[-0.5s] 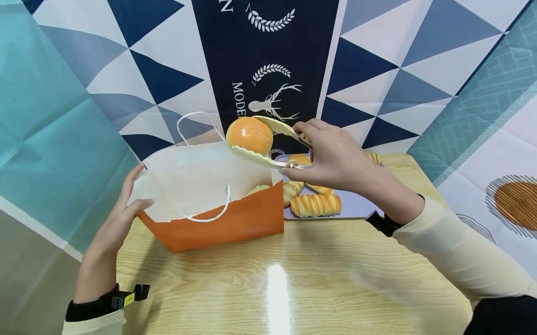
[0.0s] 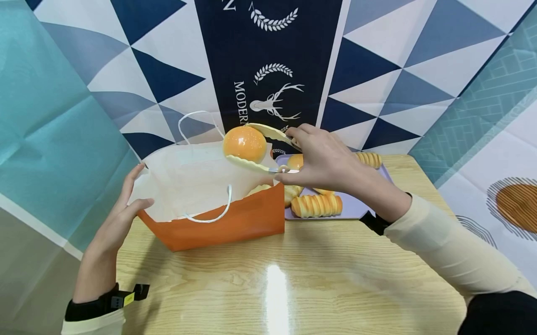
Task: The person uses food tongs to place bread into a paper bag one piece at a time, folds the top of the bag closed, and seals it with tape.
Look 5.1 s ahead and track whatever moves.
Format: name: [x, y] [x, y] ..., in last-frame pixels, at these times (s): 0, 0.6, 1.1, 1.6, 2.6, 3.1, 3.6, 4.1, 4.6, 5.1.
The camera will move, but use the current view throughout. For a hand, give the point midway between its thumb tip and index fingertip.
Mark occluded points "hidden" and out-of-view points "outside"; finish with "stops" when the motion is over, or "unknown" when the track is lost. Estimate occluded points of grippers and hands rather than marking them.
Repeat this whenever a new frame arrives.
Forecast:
cream-tipped food tongs: [281, 154] [283, 153] [299, 150] [329, 146] [355, 170] [352, 183] [345, 188] [342, 190] stops
round golden bun: [245, 145] [225, 179] [207, 209] stops
right hand: [289, 156] [292, 155] [308, 151] [335, 152] [362, 173] [361, 188] [358, 194] [355, 196] [353, 200] [354, 200]

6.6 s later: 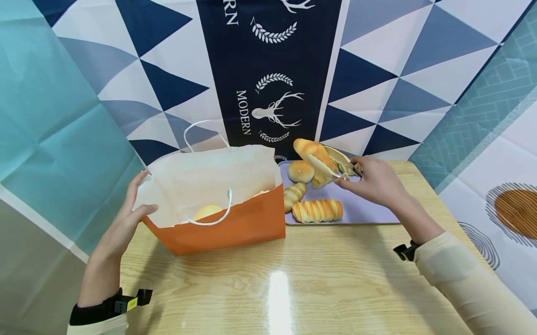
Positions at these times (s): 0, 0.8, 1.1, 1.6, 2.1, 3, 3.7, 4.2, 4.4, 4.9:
cream-tipped food tongs: [344, 169] [323, 154] [311, 153] [294, 154] [272, 156] [268, 156] [304, 154] [338, 165] [344, 175] [342, 198]
oval orange-striped bread: [315, 155] [287, 136] [275, 135] [253, 137] [232, 144] hidden [226, 207] stops
right hand: [350, 177] [331, 158] [321, 156] [302, 156] [281, 157] [277, 156] [311, 156] [340, 169] [346, 179] [350, 201]

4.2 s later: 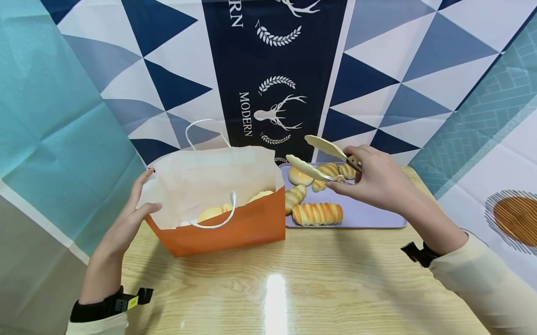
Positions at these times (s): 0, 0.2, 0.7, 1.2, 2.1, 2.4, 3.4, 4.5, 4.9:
cream-tipped food tongs: [340, 168] [345, 178] [343, 201] [342, 214] [339, 216] [339, 216] [342, 209] [348, 168] [341, 154]
orange ridged bread roll: [317, 214] [317, 214] [317, 214] [317, 214] [317, 214] [317, 214] [316, 209] [315, 162] [304, 147]
right hand: [342, 172] [348, 182] [350, 205] [351, 215] [349, 216] [348, 215] [352, 208] [357, 170] [348, 157]

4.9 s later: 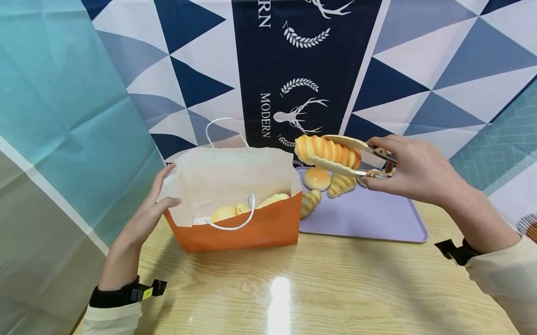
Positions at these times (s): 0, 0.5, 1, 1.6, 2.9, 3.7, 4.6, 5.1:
cream-tipped food tongs: [365, 162] [344, 154] [318, 153] [288, 156] [260, 155] [299, 149] [370, 155] [394, 160]
orange ridged bread roll: [328, 153] [307, 147] [282, 149] [254, 157] [233, 198] stops
right hand: [372, 165] [352, 156] [326, 156] [295, 158] [269, 156] [308, 150] [375, 159] [400, 163]

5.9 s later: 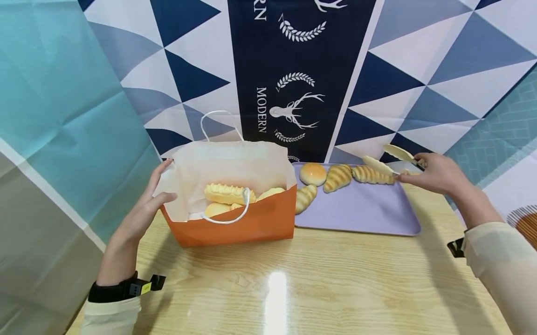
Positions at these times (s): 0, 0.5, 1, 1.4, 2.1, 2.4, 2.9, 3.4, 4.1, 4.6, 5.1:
cream-tipped food tongs: [406, 167] [406, 173] [401, 179] [399, 179] [398, 177] [397, 178] [400, 171] [395, 161] [372, 149] [346, 147] [318, 147]
tan ridged bread roll: [373, 175] [373, 175] [373, 175] [373, 175] [373, 173] [373, 174] [373, 164] [363, 152] [330, 139] [301, 137] [268, 141]
right hand: [414, 168] [415, 173] [411, 178] [409, 177] [404, 178] [405, 179] [408, 172] [402, 162] [378, 152] [356, 149] [323, 149]

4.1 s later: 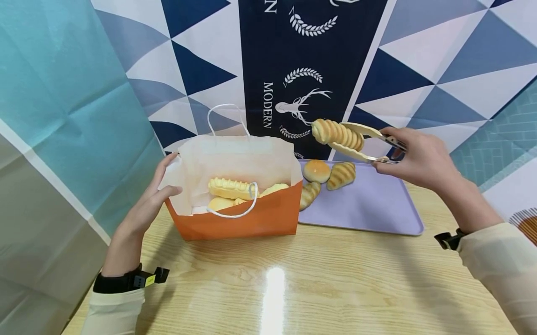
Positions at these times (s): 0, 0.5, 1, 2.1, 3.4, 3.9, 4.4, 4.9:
cream-tipped food tongs: [379, 148] [355, 144] [328, 144] [253, 152] [327, 136] [371, 151] [381, 166] [381, 178]
tan ridged bread roll: [338, 136] [310, 133] [277, 137] [213, 157] [201, 201] stops
right hand: [386, 151] [364, 147] [332, 147] [263, 151] [335, 139] [378, 153] [388, 167] [389, 179]

